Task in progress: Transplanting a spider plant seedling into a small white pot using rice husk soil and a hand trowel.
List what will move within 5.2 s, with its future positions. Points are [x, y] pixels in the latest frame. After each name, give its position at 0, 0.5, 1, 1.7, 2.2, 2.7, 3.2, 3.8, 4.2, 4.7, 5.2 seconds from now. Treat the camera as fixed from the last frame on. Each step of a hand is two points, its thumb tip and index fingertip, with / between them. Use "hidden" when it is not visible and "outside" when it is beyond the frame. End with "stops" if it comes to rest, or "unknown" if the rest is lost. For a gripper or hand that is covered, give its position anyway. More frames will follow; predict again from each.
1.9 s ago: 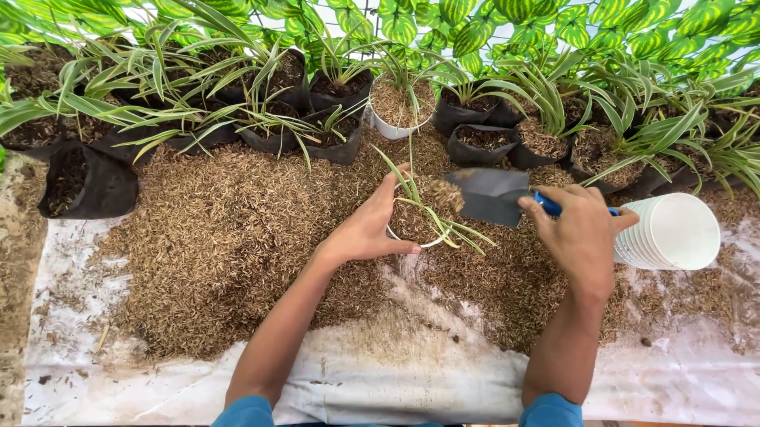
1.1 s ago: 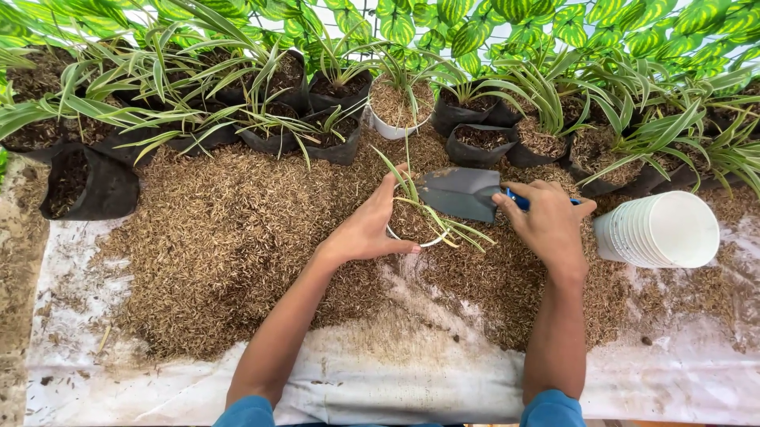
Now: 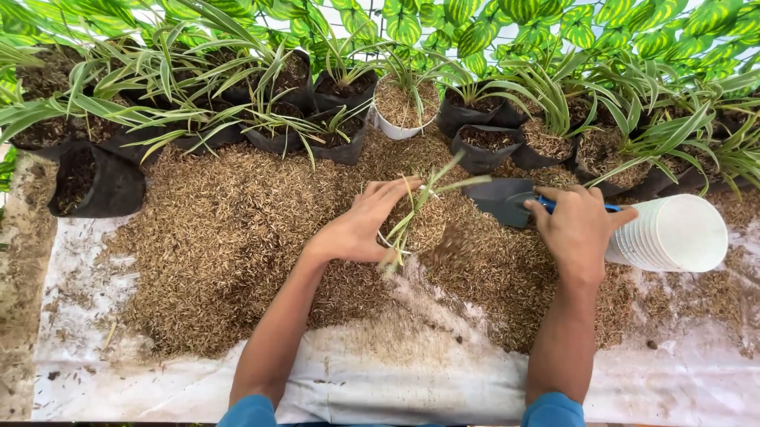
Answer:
hand trowel with blue handle: [526, 202] [506, 197] [499, 209] [531, 209] [500, 202] [495, 194] [487, 201] [495, 202] [517, 193] [491, 198] [506, 214]
left hand: [400, 258]/[422, 183] [389, 246]/[424, 203] [397, 260]/[415, 178] [399, 255]/[412, 169] [402, 252]/[420, 173] [406, 260]/[415, 166] [402, 253]/[405, 166] [406, 250]/[402, 169] [410, 260]/[400, 170] [408, 263]/[400, 179] [428, 267]/[414, 182]
right hand: [525, 202]/[537, 192] [509, 199]/[522, 185] [512, 207]/[517, 201] [540, 208]/[545, 201] [508, 202]/[511, 198] [505, 196]/[514, 181] [501, 200]/[504, 193] [499, 203]/[504, 200] [524, 198]/[529, 186] [500, 197]/[505, 191] [519, 214]/[513, 201]

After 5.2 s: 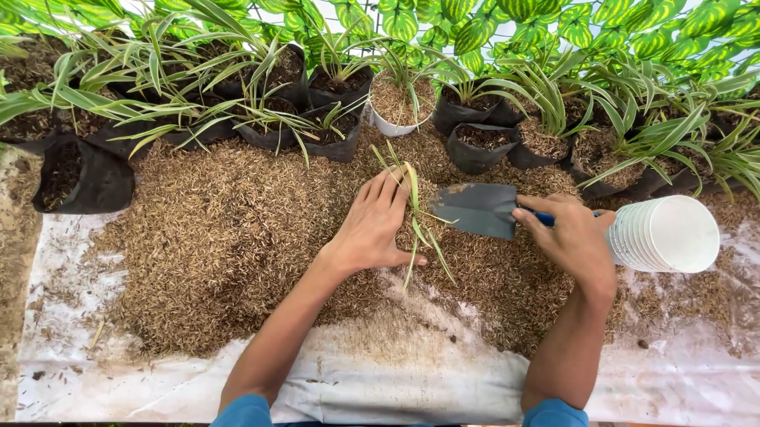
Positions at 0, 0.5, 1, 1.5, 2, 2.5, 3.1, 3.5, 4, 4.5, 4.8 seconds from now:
hand trowel with blue handle: [502, 212] [490, 214] [493, 204] [497, 207] [492, 232] [493, 226] [490, 214] [493, 204] [530, 205] [511, 200] [509, 200]
left hand: [423, 265]/[410, 179] [444, 254]/[407, 186] [442, 252]/[405, 191] [434, 255]/[411, 177] [438, 257]/[409, 183] [442, 258]/[409, 184] [443, 256]/[409, 186] [445, 256]/[411, 185] [420, 265]/[415, 170] [417, 265]/[408, 169] [429, 263]/[404, 168]
right hand: [515, 212]/[510, 199] [505, 213]/[500, 199] [506, 206]/[505, 194] [513, 208]/[510, 201] [505, 229]/[498, 220] [506, 223]/[500, 214] [504, 210]/[498, 197] [512, 207]/[508, 194] [536, 205]/[542, 200] [522, 201]/[522, 193] [516, 204]/[521, 191]

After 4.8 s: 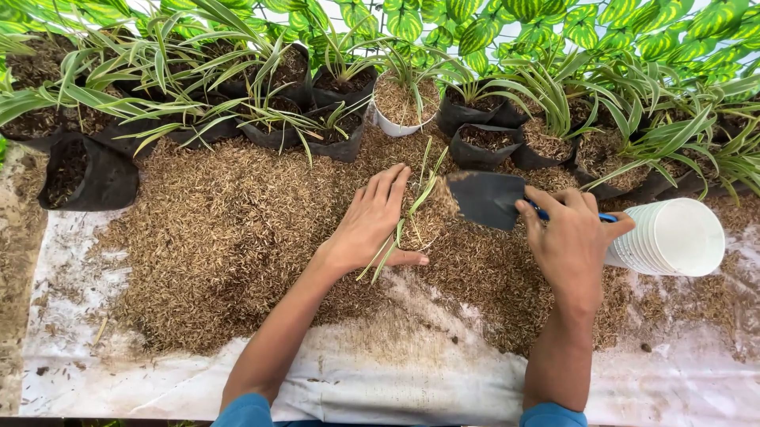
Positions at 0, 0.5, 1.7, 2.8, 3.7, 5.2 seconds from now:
hand trowel with blue handle: [513, 202] [501, 215] [491, 207] [486, 204] [489, 201] [443, 161]
small white pot with spider plant seedling: [407, 217] [407, 218] [407, 218] [413, 217] [418, 217] [410, 233]
left hand: [432, 264]/[408, 169] [437, 263]/[418, 173] [409, 269]/[410, 166] [396, 263]/[391, 160] [405, 262]/[403, 160] [395, 282]/[416, 180]
right hand: [520, 206]/[525, 193] [512, 215]/[518, 201] [508, 207]/[504, 199] [502, 204]/[498, 198] [505, 199]/[504, 192] [474, 201]/[454, 169]

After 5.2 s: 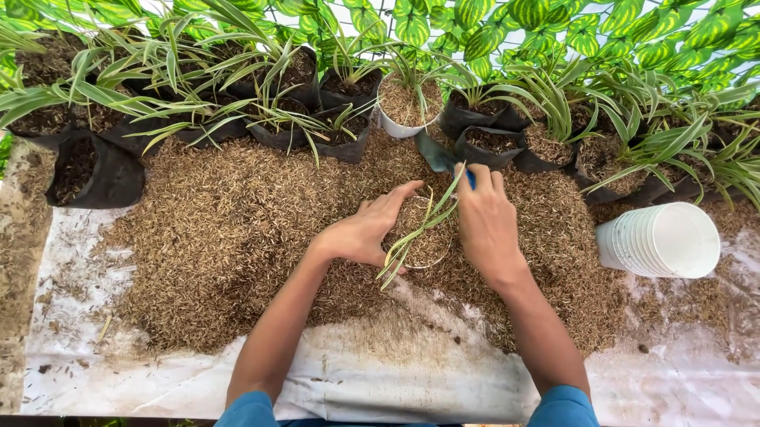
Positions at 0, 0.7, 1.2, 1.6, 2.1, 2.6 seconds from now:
hand trowel with blue handle: [449, 163] [435, 167] [466, 189] [496, 193] [514, 206] [521, 212]
left hand: [401, 281]/[423, 180] [401, 276]/[421, 182] [404, 274]/[426, 180] [402, 282]/[420, 190] [410, 275]/[424, 184] [369, 206]/[409, 156]
right hand: [478, 202]/[459, 171] [475, 192]/[456, 165] [498, 213]/[484, 187] [520, 219]/[510, 189] [539, 234]/[529, 196] [549, 244]/[537, 204]

